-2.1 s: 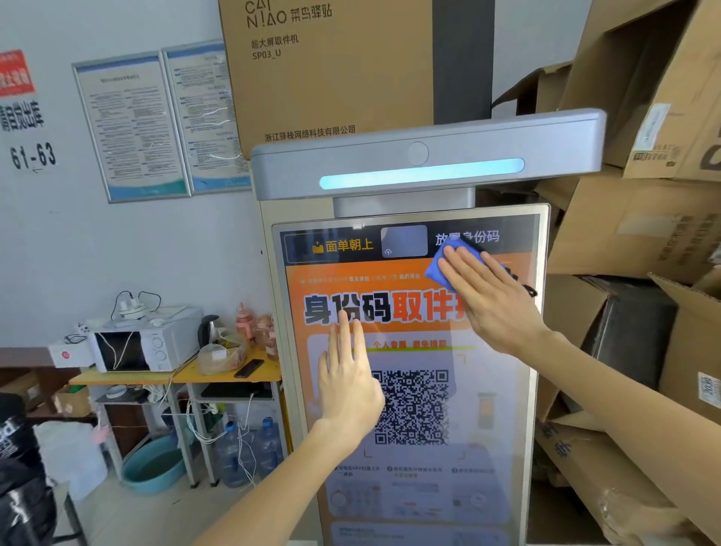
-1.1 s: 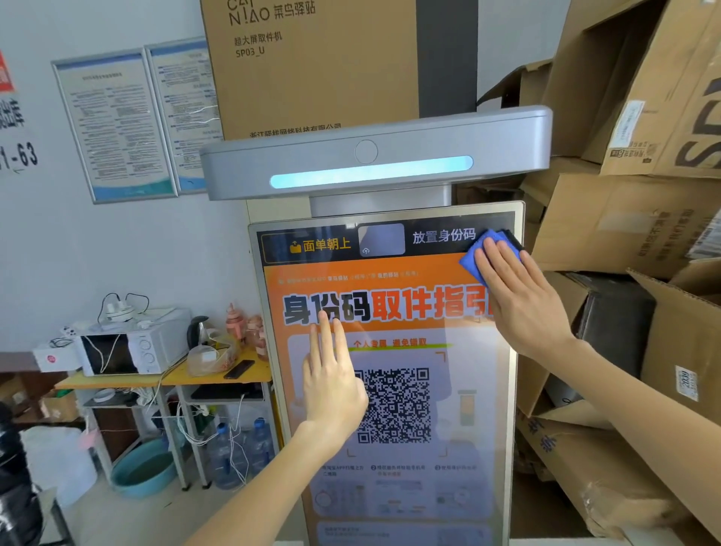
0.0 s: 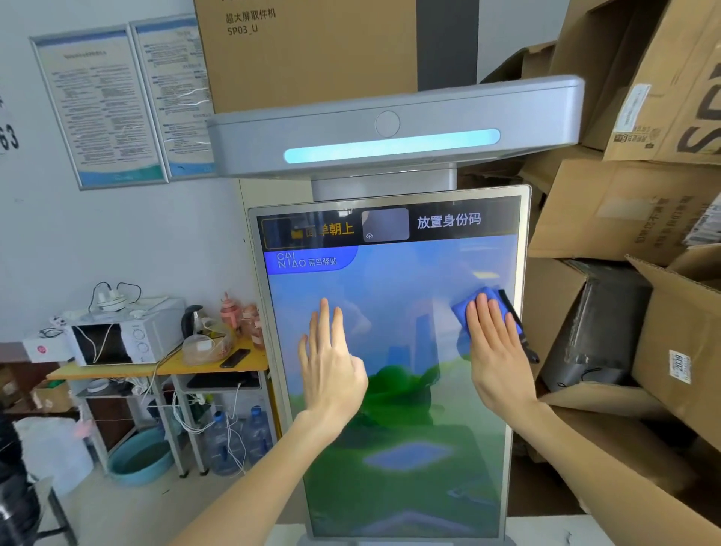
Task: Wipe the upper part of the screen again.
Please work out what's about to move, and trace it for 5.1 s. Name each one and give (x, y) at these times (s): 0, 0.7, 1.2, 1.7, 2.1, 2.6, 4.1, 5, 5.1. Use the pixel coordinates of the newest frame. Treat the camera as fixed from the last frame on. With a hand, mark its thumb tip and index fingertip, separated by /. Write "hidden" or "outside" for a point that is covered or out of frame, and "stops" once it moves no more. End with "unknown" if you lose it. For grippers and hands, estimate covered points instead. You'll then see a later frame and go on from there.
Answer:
blue cleaning cloth with black strap: (482, 314) (329, 277) (288, 270) (285, 298) (287, 315) (289, 295) (367, 306) (412, 315) (419, 313)
left hand: (344, 360)/(335, 311) (271, 289)/(261, 270) (251, 276)/(264, 263) (232, 290)/(272, 285) (235, 298)/(271, 297) (244, 306)/(273, 302) (324, 335)/(314, 304) (371, 340)/(361, 300) (375, 341)/(366, 301)
right hand: (490, 347)/(479, 304) (353, 307)/(326, 275) (311, 299)/(281, 267) (312, 323)/(279, 297) (315, 341)/(280, 316) (317, 325)/(284, 294) (397, 328)/(359, 301) (443, 337)/(407, 309) (451, 334)/(415, 307)

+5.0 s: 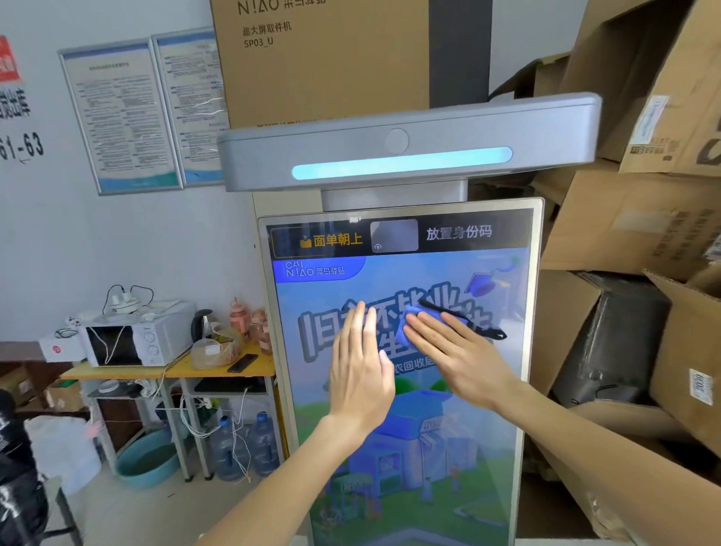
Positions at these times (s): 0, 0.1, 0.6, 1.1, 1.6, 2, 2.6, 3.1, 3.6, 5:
blue cleaning cloth with black strap: (419, 326) (427, 325) (456, 324) (488, 326) (515, 299) (503, 367) (489, 373) (470, 338) (440, 337) (375, 366)
left hand: (377, 351)/(368, 310) (381, 353)/(372, 312) (388, 355)/(374, 314) (390, 357)/(373, 315) (389, 358)/(374, 315) (397, 401)/(388, 357) (403, 412)/(391, 366) (398, 414)/(390, 366) (373, 409)/(369, 360) (296, 376)/(274, 353)
right hand: (450, 349)/(414, 321) (459, 347)/(422, 318) (481, 352)/(451, 317) (501, 354)/(481, 319) (511, 331)/(509, 291) (517, 402)/(499, 364) (512, 409)/(484, 370) (483, 372)/(465, 333) (454, 368)/(434, 330) (400, 392)/(366, 363)

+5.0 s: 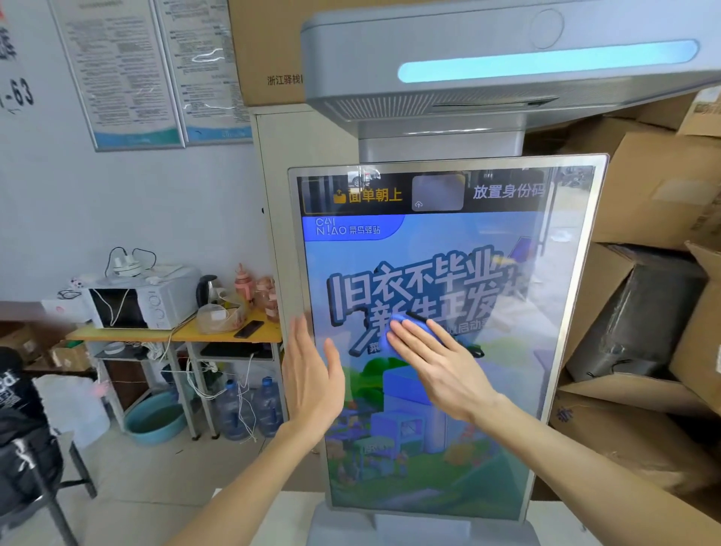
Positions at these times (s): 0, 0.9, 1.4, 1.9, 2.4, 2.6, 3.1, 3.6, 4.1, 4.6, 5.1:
blue cleaning cloth with black strap: (406, 332) (350, 323) (330, 296) (328, 315) (336, 401) (334, 370) (334, 412) (366, 360) (395, 365) (409, 382) (423, 402)
left hand: (326, 339)/(301, 316) (274, 335)/(308, 337) (276, 336)/(312, 335) (280, 343)/(311, 340) (287, 370)/(323, 369) (290, 380)/(321, 375) (299, 389)/(328, 393) (299, 390)/(325, 387) stops
right hand: (429, 359)/(397, 328) (371, 353)/(343, 319) (348, 329)/(324, 292) (347, 345)/(323, 308) (360, 430)/(328, 399) (353, 398)/(329, 364) (356, 437)/(326, 410) (385, 388)/(361, 356) (416, 392)/(390, 359) (433, 409)/(406, 376) (455, 427)/(419, 396)

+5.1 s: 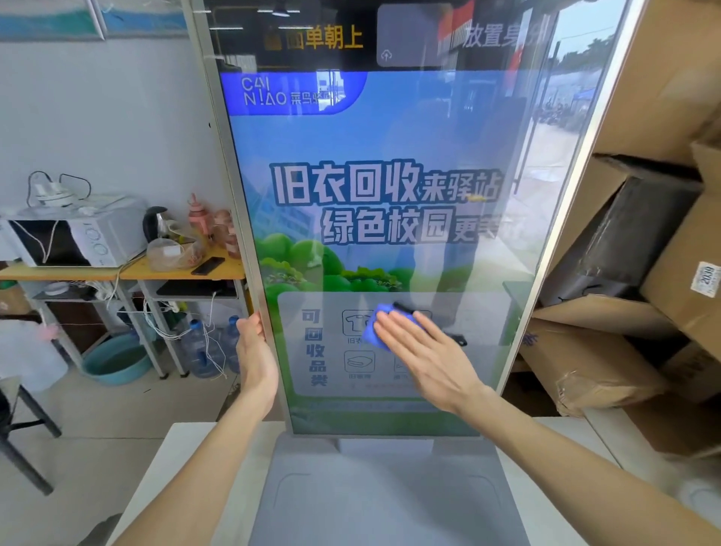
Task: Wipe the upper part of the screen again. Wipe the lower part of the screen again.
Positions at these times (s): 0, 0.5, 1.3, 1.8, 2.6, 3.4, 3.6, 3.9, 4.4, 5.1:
blue cleaning cloth with black strap: (388, 324) (413, 331) (457, 306) (490, 315) (521, 293) (493, 372) (504, 335) (494, 347) (490, 354) (453, 344)
left hand: (240, 319)/(272, 309) (240, 321)/(269, 308) (242, 321)/(270, 309) (244, 320)/(268, 307) (246, 321)/(272, 308) (274, 365)/(266, 347) (278, 372)/(266, 353) (280, 381)/(269, 365) stops
right hand: (422, 349)/(384, 318) (445, 357)/(405, 325) (491, 334)/(452, 302) (519, 340)/(487, 308) (544, 322)/(521, 290) (527, 404)/(493, 364) (523, 369)/(508, 330) (518, 382)/(497, 341) (514, 388)/(493, 348) (475, 372)/(450, 341)

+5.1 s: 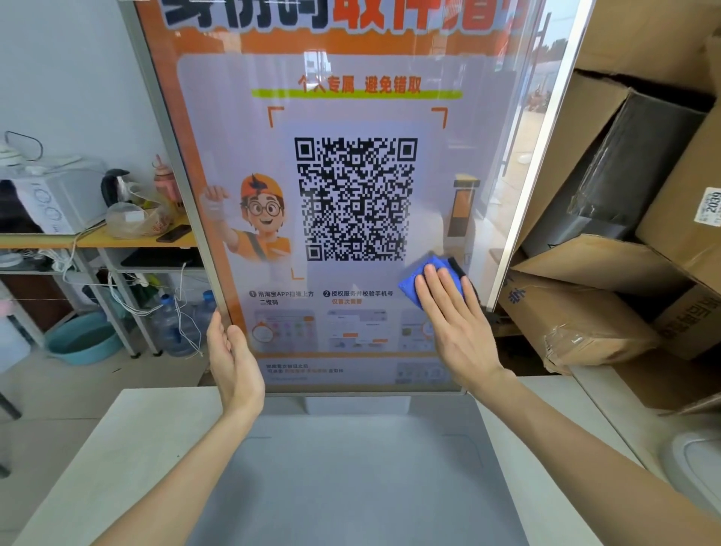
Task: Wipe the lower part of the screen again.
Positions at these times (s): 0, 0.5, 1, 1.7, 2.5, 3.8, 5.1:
blue cleaning cloth with black strap: (430, 279) (422, 280) (381, 320) (336, 285) (280, 297) (231, 320) (288, 339)
left hand: (232, 328)/(221, 311) (230, 330)/(218, 312) (218, 328)/(217, 312) (224, 330)/(218, 313) (207, 333)/(219, 311) (197, 339)/(224, 328) (269, 390)/(265, 358)
right hand: (456, 313)/(426, 273) (447, 315)/(419, 272) (418, 345)/(377, 312) (370, 314)/(335, 278) (308, 320)/(277, 291) (252, 346)/(222, 316) (310, 359)/(287, 333)

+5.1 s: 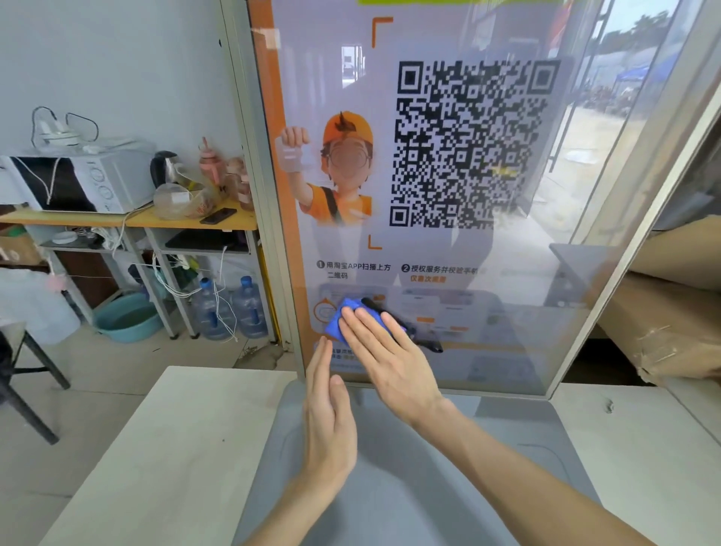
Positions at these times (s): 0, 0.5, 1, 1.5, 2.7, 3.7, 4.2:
blue cleaning cloth with black strap: (353, 320) (403, 322) (431, 324) (448, 340) (523, 345) (541, 385) (511, 398)
left hand: (333, 375)/(327, 340) (357, 374)/(348, 338) (389, 376)/(377, 335) (421, 382)/(416, 340) (482, 399)/(479, 357) (483, 416)/(482, 375) (461, 417)/(458, 377)
right hand: (376, 345)/(352, 313) (428, 346)/(400, 312) (457, 350)/(427, 316) (479, 364)/(443, 331) (564, 374)/(518, 336) (580, 408)/(535, 377) (537, 415)/(500, 393)

